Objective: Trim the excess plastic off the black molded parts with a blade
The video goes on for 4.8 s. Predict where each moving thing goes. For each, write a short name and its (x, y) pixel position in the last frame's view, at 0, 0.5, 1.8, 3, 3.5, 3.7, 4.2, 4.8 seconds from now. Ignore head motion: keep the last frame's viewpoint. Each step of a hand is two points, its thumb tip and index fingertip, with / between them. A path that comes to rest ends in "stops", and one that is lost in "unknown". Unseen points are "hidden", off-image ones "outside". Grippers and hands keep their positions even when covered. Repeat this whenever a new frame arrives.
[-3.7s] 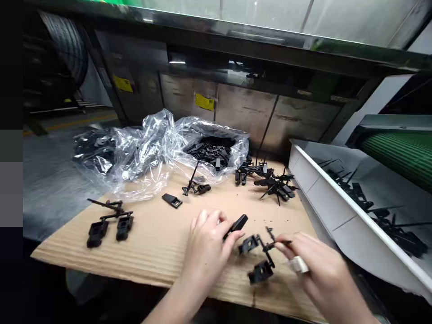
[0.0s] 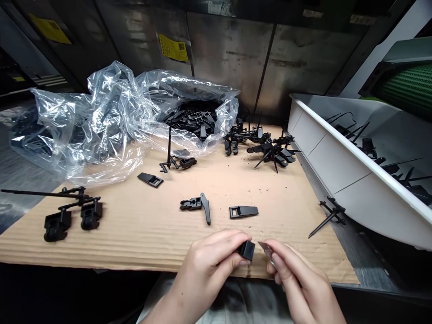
small trimming knife: (267, 251) (261, 255) hidden (263, 263) (264, 265) (265, 266) (266, 269) (267, 269)
black molded block part: (247, 250) (247, 252) (237, 252) (247, 260) (250, 267) (249, 263) (250, 259) (250, 263)
left hand: (240, 253)/(256, 242) (240, 250)/(256, 241) (242, 243)/(249, 235) (244, 264)/(260, 258) (248, 264)/(265, 266) (246, 264)/(261, 259) (250, 263)/(259, 265) (253, 269)/(258, 285)
right hand: (276, 263)/(261, 247) (268, 269)/(255, 261) unknown

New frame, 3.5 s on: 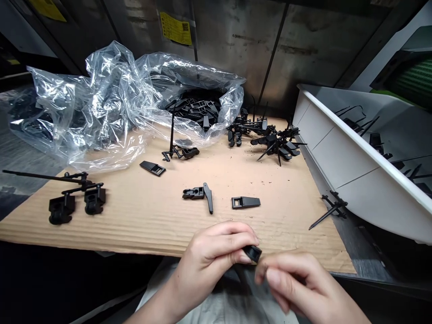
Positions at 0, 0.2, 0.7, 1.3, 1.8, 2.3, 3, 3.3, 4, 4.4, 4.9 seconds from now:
small trimming knife: (266, 253) (266, 254) (267, 256) (268, 256) (271, 260) (274, 243) (273, 253) (263, 254) (269, 248) (268, 253) (267, 257)
left hand: (250, 251)/(267, 253) (248, 251)/(263, 246) (252, 250)/(261, 253) (255, 256)/(259, 271) (251, 253)/(264, 248) (254, 262)/(263, 266) (251, 256)/(266, 249) (249, 252)/(268, 247) (253, 256)/(269, 253) (244, 255)/(263, 248) (245, 258)/(264, 254)

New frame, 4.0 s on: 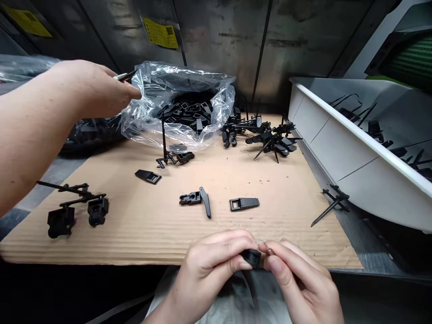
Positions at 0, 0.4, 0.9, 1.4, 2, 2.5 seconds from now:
small trimming knife: (268, 251) (269, 255) (267, 260) (268, 263) (288, 267) (268, 256)
black molded block part: (252, 257) (255, 258) (257, 262) (257, 266) (254, 257) (249, 248)
left hand: (251, 260)/(268, 257) (244, 260)/(262, 251) (245, 262)/(263, 257) (248, 263)/(266, 258) (250, 265)/(267, 255) (244, 247)/(258, 252)
right hand: (272, 261)/(260, 254) (277, 258)/(270, 278) (275, 260)/(286, 291) (269, 259)/(272, 292) (272, 261)/(270, 251) (275, 266)/(265, 259)

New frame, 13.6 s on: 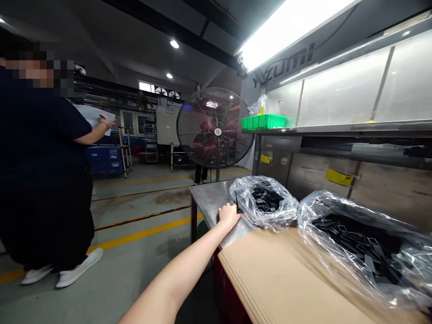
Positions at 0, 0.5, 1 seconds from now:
black runner with two block parts: (233, 209) (325, 319) outside
left hand: (239, 211)/(237, 206) outside outside

